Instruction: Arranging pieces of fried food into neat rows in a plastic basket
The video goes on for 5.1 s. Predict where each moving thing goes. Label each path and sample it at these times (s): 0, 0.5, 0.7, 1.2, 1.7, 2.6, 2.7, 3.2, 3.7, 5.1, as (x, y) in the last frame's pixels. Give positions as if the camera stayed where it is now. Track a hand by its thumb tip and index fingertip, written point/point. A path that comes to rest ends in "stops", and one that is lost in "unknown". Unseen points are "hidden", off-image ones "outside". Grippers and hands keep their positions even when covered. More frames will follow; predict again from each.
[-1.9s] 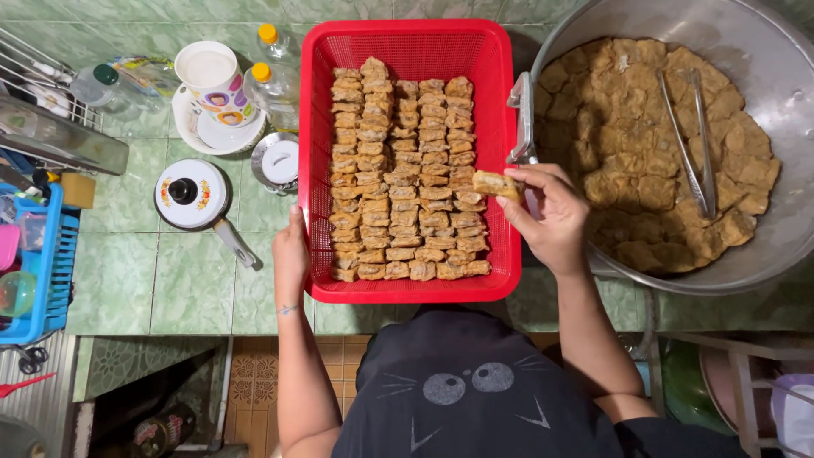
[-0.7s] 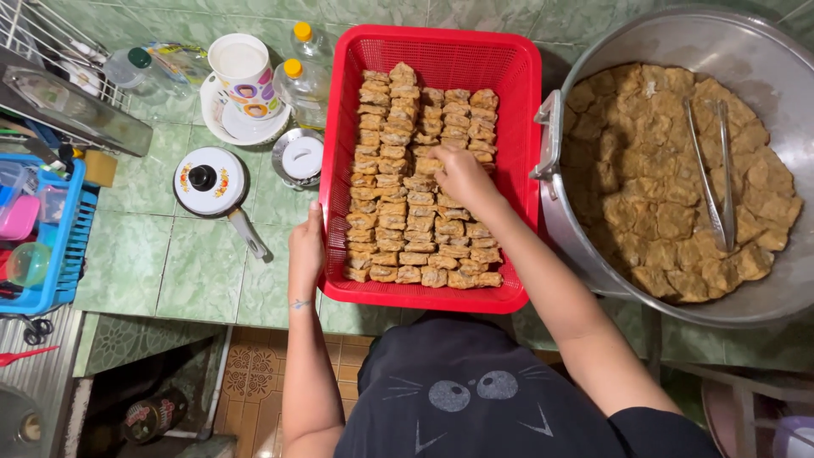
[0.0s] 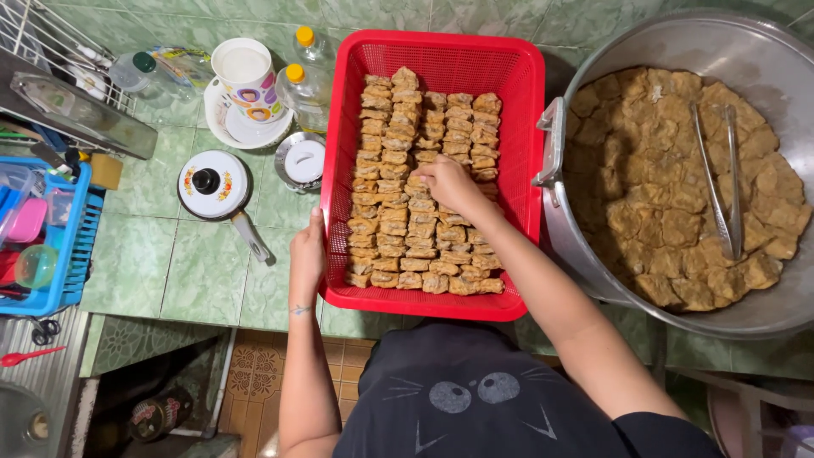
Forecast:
golden fried tofu piece: hidden hidden hidden hidden (651, 288) (659, 216) (624, 206) (517, 190) (508, 187) (487, 185)
left hand: (318, 216)/(334, 246) (318, 217)/(333, 245) (317, 215)/(331, 245) (324, 210)/(319, 246) (322, 215)/(331, 253) (321, 214)/(315, 251) (320, 219)/(332, 254) stops
right hand: (421, 180)/(415, 178) (425, 172)/(423, 172) (437, 182)/(432, 171) (657, 226)/(649, 208) (649, 301)/(650, 252) (652, 234)/(671, 187) (614, 226)/(652, 173) (538, 187)/(520, 183) (524, 185)/(510, 176) (480, 201)/(492, 176)

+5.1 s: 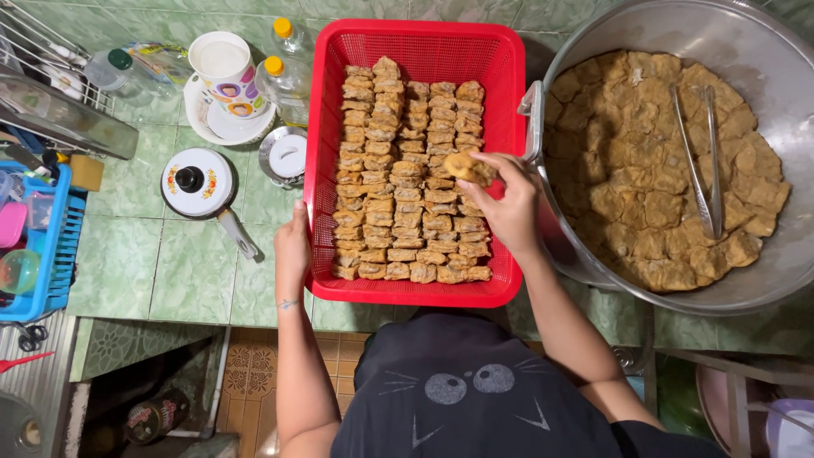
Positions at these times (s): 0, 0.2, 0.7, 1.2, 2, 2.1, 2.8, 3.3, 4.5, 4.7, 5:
golden fried tofu piece: (469, 169) (455, 161) (437, 180) stops
metal tongs: (702, 162) (702, 162) (702, 162) (702, 162) (702, 162) (702, 162) (702, 162) (702, 162) (655, 153) (652, 128) (652, 128)
left hand: (302, 209)/(318, 239) (302, 209)/(317, 240) (302, 208)/(318, 240) (303, 208)/(319, 240) (301, 209)/(317, 238) (300, 208)/(318, 238) (307, 200)/(310, 239) (309, 198)/(311, 238) (309, 193)/(308, 232) stops
right hand: (460, 183)/(472, 158) (453, 175)/(450, 150) (439, 193)/(433, 173) (433, 188)/(432, 184) (457, 183)/(435, 167) (467, 192)/(443, 177) (642, 280)/(657, 228) (674, 293)/(677, 236) (635, 177)/(629, 163) (668, 112)/(661, 101) (629, 68)/(633, 56)

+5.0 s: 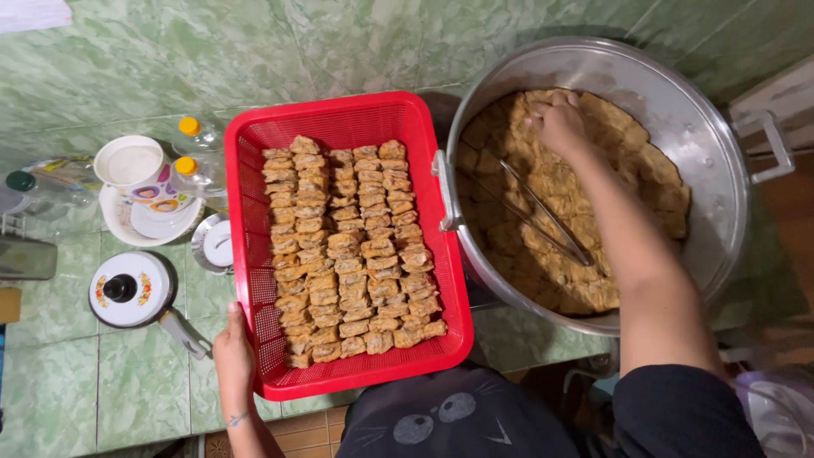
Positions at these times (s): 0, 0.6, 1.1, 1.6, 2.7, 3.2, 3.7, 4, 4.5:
golden fried tofu piece: hidden hidden hidden hidden hidden (601, 102) (650, 111) (619, 175) (449, 272)
left hand: (233, 305)/(239, 344) (232, 308)/(233, 347) (238, 314)/(262, 342) (233, 315)/(247, 353) (230, 310)/(233, 351) (232, 311)/(235, 352) (234, 311)/(240, 352) (234, 313)/(242, 355) (235, 322)/(262, 343)
right hand: (528, 117)/(529, 104) (532, 109)/(533, 104) (385, 261)/(364, 249) (567, 107)/(561, 99) (583, 103)/(591, 96) (595, 128)/(594, 101) (640, 117)/(649, 109) (621, 192)/(611, 175) (459, 285)/(446, 257)

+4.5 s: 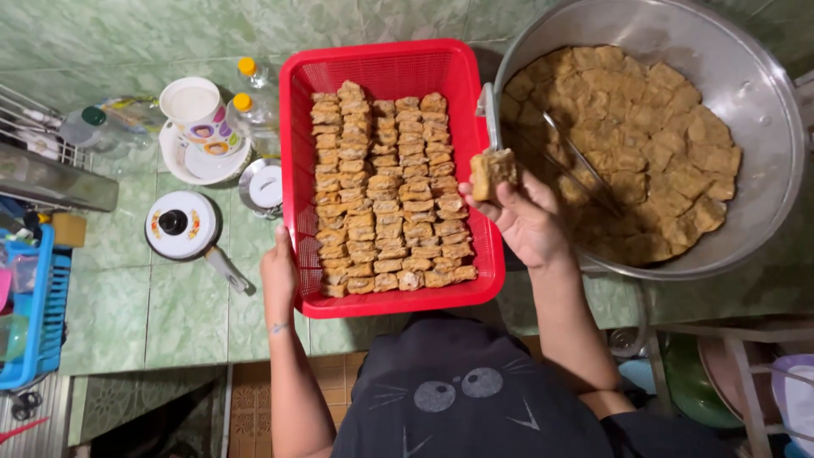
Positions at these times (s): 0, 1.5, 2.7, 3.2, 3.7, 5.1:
golden fried tofu piece: (492, 173) (437, 182) (433, 176) (440, 193) (437, 199) (451, 193)
right hand: (501, 183)/(490, 161) (433, 193)/(441, 174) (439, 177)/(431, 153) (437, 184)/(434, 185) (432, 196)/(443, 201) (485, 201)/(461, 180)

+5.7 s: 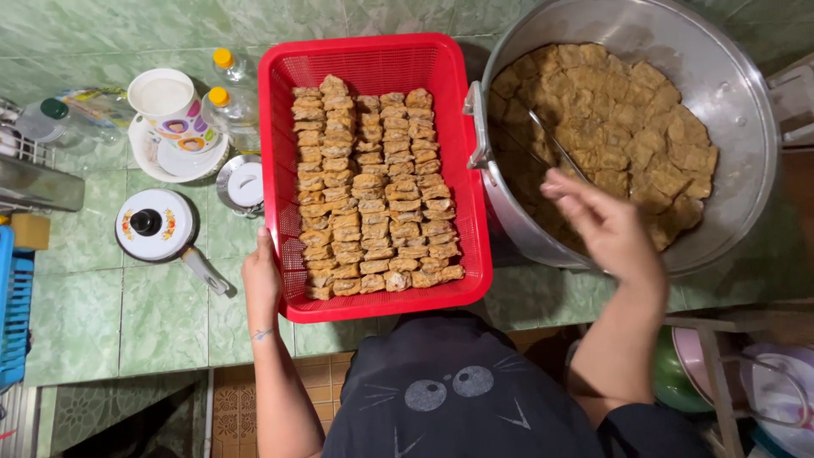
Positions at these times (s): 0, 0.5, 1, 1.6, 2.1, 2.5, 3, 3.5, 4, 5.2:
golden fried tofu piece: hidden hidden hidden hidden (661, 84) (539, 159) (424, 208) (433, 200) (434, 209) (432, 189)
left hand: (265, 234)/(286, 265) (267, 227)/(269, 267) (267, 226)/(274, 265) (264, 223)/(268, 264) (267, 227)/(268, 266) (268, 235)/(289, 267) (268, 236)/(288, 264) (268, 236)/(287, 271) stops
right hand: (561, 201)/(546, 179) (711, 77)/(702, 62) (630, 65)/(617, 61) (666, 72)/(664, 74) (646, 98)/(649, 84) (539, 173)/(539, 153) (424, 225)/(430, 200) (428, 214)/(441, 195) (425, 220)/(443, 202) (429, 204)/(435, 190)

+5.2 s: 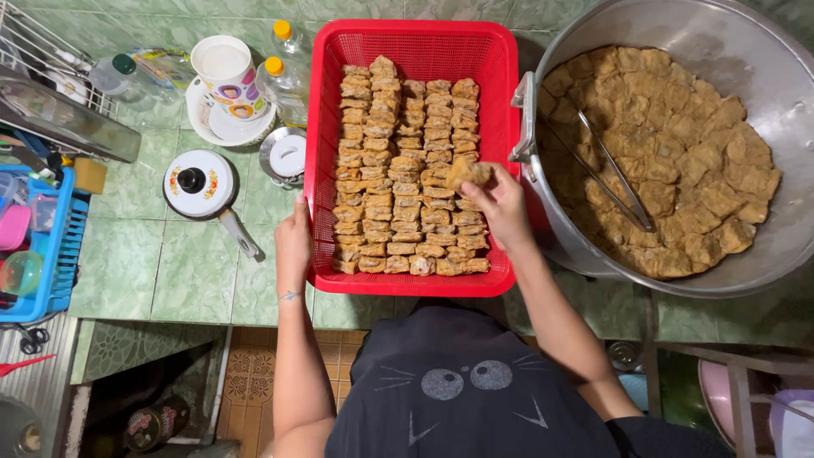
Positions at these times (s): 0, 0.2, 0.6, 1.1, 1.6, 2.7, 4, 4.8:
golden fried tofu piece: (467, 174) (469, 155) (472, 170) (464, 176) (467, 181) (473, 172) stops
right hand: (462, 189)/(470, 176) (468, 168)/(473, 152) (482, 168)/(473, 147) (469, 174)/(466, 173) (464, 179)/(468, 179) (751, 132)/(743, 98) (727, 112)/(717, 89) (735, 127)/(753, 120)

